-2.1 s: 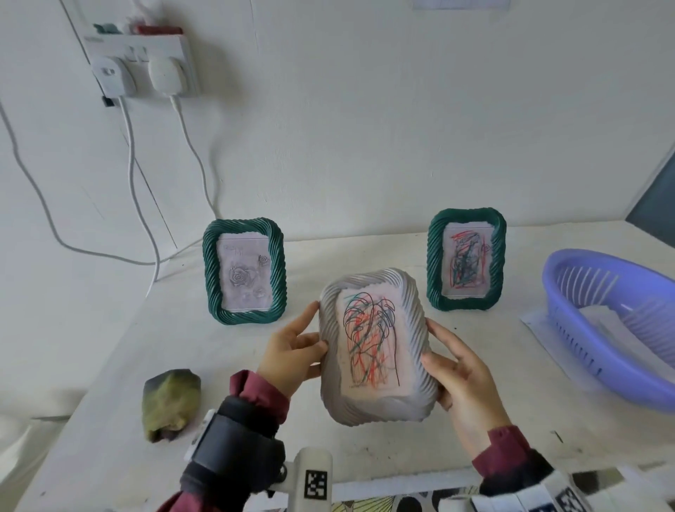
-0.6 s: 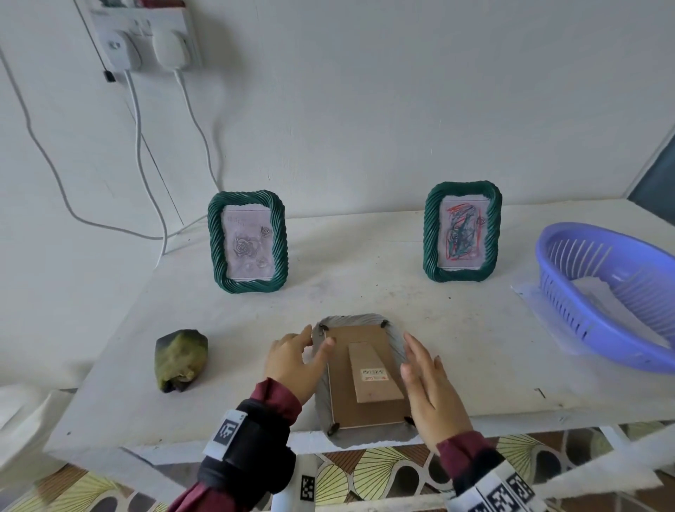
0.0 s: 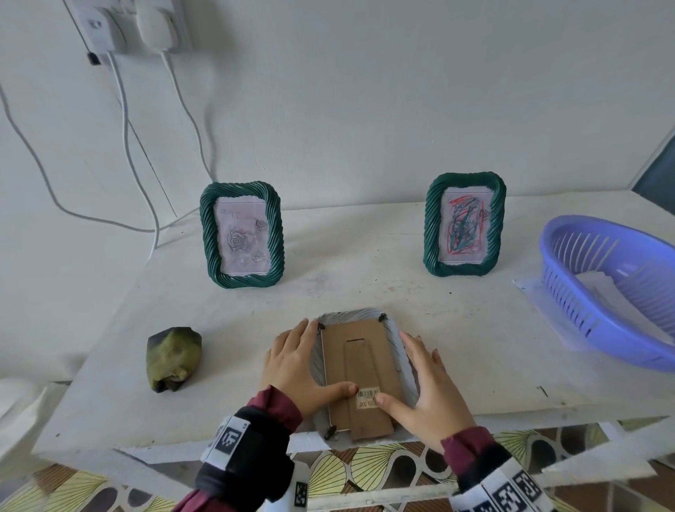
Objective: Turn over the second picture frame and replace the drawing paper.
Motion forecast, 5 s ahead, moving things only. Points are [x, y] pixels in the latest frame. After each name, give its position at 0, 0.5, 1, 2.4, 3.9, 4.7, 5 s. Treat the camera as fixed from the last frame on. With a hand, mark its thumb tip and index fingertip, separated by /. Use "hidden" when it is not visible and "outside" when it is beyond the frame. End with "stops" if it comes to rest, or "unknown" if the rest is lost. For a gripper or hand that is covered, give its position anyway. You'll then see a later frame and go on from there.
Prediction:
brown cardboard frame backing: [361, 375] [363, 379] [362, 379] [363, 379] [363, 375] [364, 367] [362, 357]
left hand: [357, 388]/[315, 310] [357, 399]/[323, 311] [359, 403]/[327, 318] [348, 460]/[336, 404] [362, 443]/[320, 344] [351, 406]/[333, 327] [355, 382]/[362, 357]
right hand: [371, 394]/[400, 325] [372, 371]/[387, 312] [369, 366]/[380, 313] [403, 459]/[401, 427] [384, 364]/[389, 326] [390, 366]/[381, 360] [391, 359]/[387, 345]

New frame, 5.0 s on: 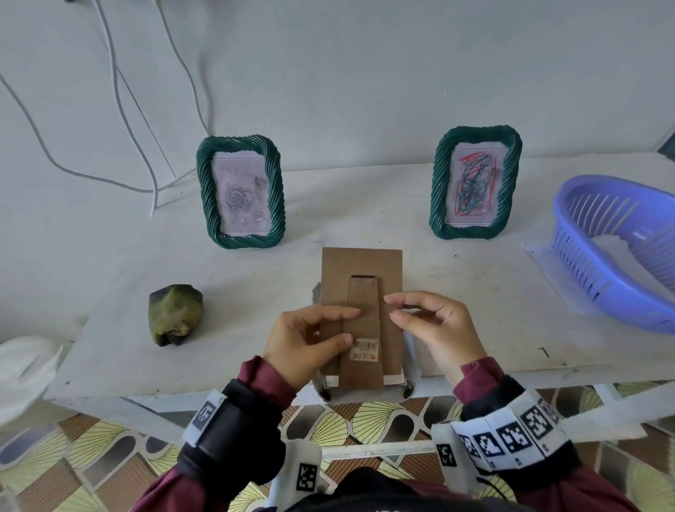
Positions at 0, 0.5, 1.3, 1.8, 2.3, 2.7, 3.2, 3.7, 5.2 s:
brown cardboard frame backing: [362, 314] [261, 321] [268, 327] [265, 321] stops
left hand: [354, 338]/[361, 313] [250, 330]/[255, 310] [292, 340]/[287, 308] [334, 367]/[340, 315] [336, 361]/[340, 312] [336, 361]/[339, 311] [342, 359]/[332, 299] [337, 357]/[350, 309] [337, 318]/[330, 324]
right hand: [391, 316]/[387, 302] [408, 331]/[400, 314] [410, 336]/[398, 320] [397, 332]/[387, 313] [374, 334]/[383, 287] [366, 340]/[374, 293] [370, 337]/[380, 297] [370, 335]/[380, 295] [374, 322]/[385, 274]

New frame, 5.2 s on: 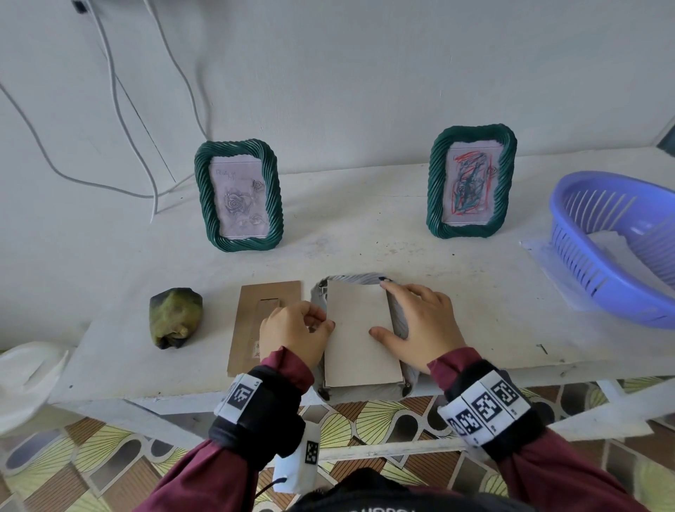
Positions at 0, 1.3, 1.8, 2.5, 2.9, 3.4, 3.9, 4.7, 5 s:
off-white paper sheet: [361, 333] [360, 336] [360, 335] [367, 318] [411, 295] [511, 263] [581, 269] [575, 285] [574, 288]
purple plastic basket: [623, 247] [623, 247] [623, 247] [623, 247] [623, 247] outside outside outside outside
left hand: [335, 319]/[328, 324] [341, 309]/[337, 274] [338, 313]/[342, 274] [330, 301]/[338, 290] [379, 297]/[397, 278] [473, 278]/[494, 244] [545, 281]/[549, 254] [570, 287]/[558, 257] [558, 237]/[551, 212]
right hand: [371, 322]/[381, 274] [370, 320]/[376, 277] [369, 319]/[376, 275] [394, 311]/[384, 299] [455, 291]/[448, 273] [640, 289]/[609, 287] outside/[674, 240] [643, 292]/[619, 285] [651, 284]/[635, 275]

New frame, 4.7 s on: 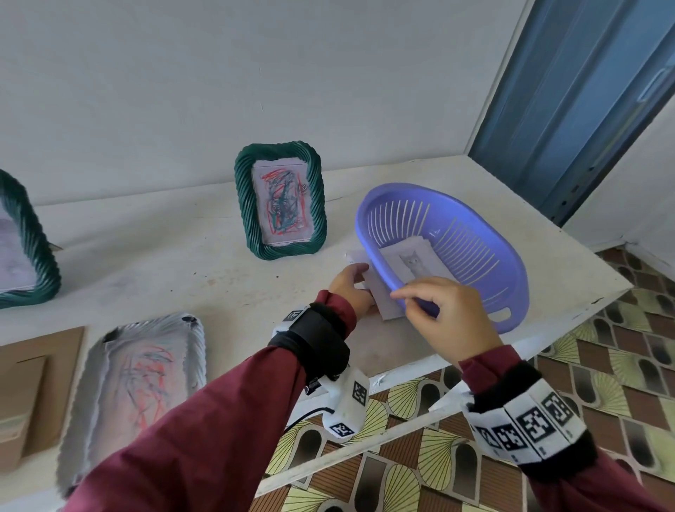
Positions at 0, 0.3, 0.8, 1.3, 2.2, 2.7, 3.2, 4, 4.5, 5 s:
paper with cat drawing: [418, 265] [418, 265] [418, 265] [423, 276] [356, 211] [199, 286] [156, 367] [113, 407] [115, 403] [118, 402]
left hand: [375, 297]/[369, 268] [355, 251]/[352, 226] [377, 250]/[368, 218] [378, 252]/[367, 218] [335, 228]/[318, 187] [222, 282]/[205, 254] [130, 352]/[127, 333] [86, 399]/[95, 360] [96, 391]/[109, 355] [93, 395]/[104, 355]
right hand: [412, 300]/[391, 297] [410, 294]/[394, 289] [410, 194]/[400, 193] [415, 246]/[410, 236] [390, 163]/[377, 136] [225, 271]/[232, 241] [194, 334]/[192, 308] [146, 388]/[155, 351] [147, 390]/[156, 349] [157, 386]/[163, 350]

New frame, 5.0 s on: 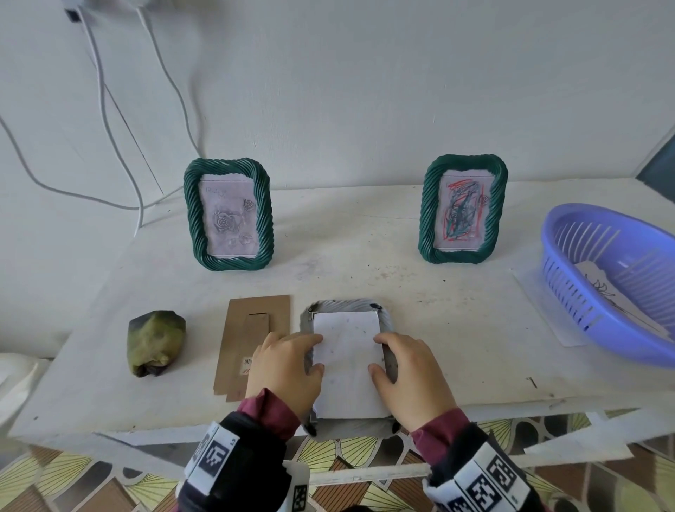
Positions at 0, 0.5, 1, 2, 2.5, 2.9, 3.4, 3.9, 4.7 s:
brown cardboard frame backing: [251, 344] [256, 340] [248, 319] [352, 351] [353, 363] stops
left hand: [319, 354]/[323, 323] [270, 362]/[260, 324] [242, 347]/[237, 306] [314, 366]/[320, 331] [302, 434]/[313, 352] [317, 447]/[309, 348] [309, 409]/[317, 352] [313, 392]/[321, 359] [305, 369]/[317, 362]
right hand: [370, 358]/[370, 329] [371, 357]/[372, 331] [341, 339]/[341, 310] [361, 345]/[356, 327] [358, 352]/[350, 335] [354, 354]/[346, 338] [355, 349]/[348, 330] [368, 358]/[368, 324] [376, 357]/[375, 326]

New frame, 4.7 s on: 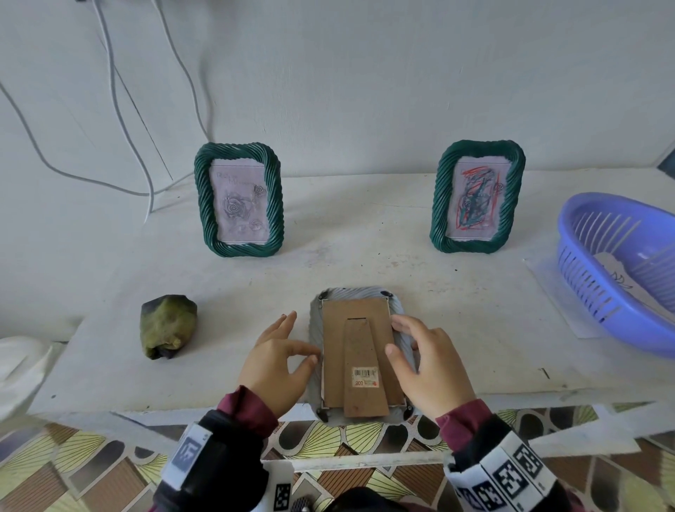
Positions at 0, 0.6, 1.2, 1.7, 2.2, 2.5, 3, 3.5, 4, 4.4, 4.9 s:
left hand: [315, 354]/[327, 348] [348, 346]/[329, 296] [359, 361]/[327, 280] [357, 358]/[329, 280] [358, 360]/[331, 284] [357, 359]/[351, 291] [357, 361]/[354, 297] [361, 361]/[331, 282] [361, 358]/[331, 279] [358, 358]/[333, 280] [358, 358]/[335, 285]
right hand: [387, 345]/[386, 314] [377, 330]/[387, 291] [365, 337]/[388, 276] [365, 339]/[380, 284] [363, 339]/[377, 290] [365, 338]/[379, 286] [363, 339]/[376, 288] [364, 340]/[381, 287] [373, 344]/[384, 289] [374, 345]/[383, 292] [367, 340]/[385, 290]

